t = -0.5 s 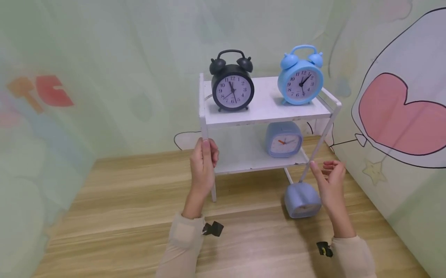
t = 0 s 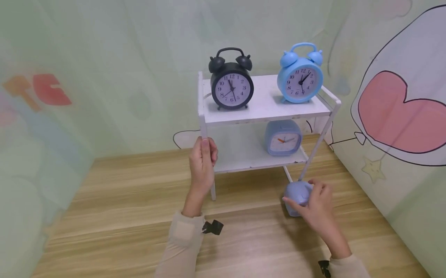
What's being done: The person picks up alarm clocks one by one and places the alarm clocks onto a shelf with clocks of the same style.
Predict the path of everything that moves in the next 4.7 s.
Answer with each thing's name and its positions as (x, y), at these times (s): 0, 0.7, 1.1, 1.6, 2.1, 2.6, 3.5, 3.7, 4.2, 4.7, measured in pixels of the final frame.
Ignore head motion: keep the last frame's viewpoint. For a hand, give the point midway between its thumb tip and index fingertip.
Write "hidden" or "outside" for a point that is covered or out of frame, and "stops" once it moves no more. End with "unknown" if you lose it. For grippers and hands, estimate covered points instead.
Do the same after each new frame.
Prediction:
light blue square alarm clock: (300, 199) (300, 198) (300, 198) (296, 198) (281, 201) (266, 199) (242, 165) (240, 157) (235, 149) (233, 145)
right hand: (288, 189) (284, 196) (285, 195) (283, 196) (268, 201) (253, 200) (229, 165) (226, 159) (222, 150) (221, 145)

